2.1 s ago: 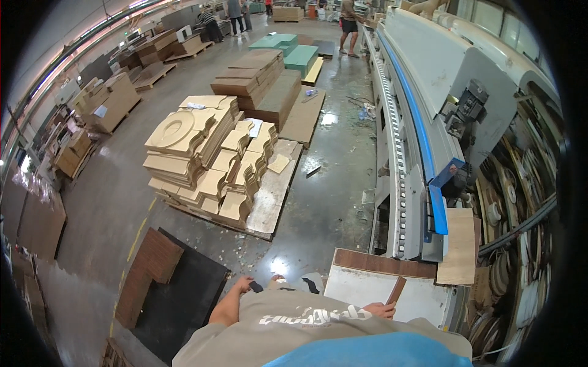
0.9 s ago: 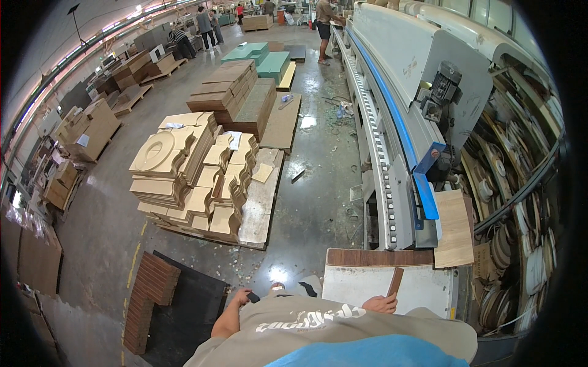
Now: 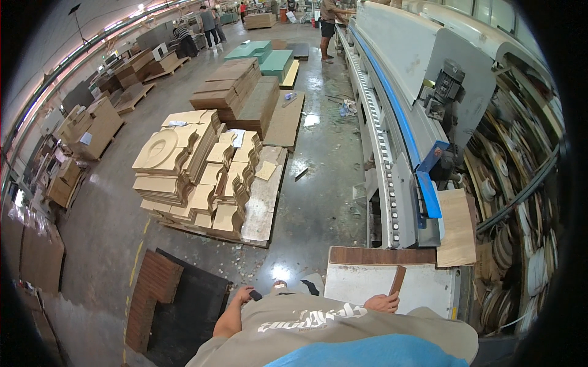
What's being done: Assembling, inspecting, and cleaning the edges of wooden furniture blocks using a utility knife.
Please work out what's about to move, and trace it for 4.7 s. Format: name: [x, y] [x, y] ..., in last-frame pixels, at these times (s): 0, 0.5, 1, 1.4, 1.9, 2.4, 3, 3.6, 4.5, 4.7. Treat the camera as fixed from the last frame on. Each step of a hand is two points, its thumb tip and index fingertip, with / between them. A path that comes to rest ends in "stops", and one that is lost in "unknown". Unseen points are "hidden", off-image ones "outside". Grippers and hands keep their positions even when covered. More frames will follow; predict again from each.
left hand: [255, 288]/[255, 286] [256, 288]/[256, 287] [268, 298]/[272, 301] [266, 299]/[270, 301] [268, 298]/[270, 298] [262, 288]/[260, 287] [288, 274]/[287, 270] [281, 287]/[280, 283] [260, 280]/[269, 266] [262, 285]/[277, 278]

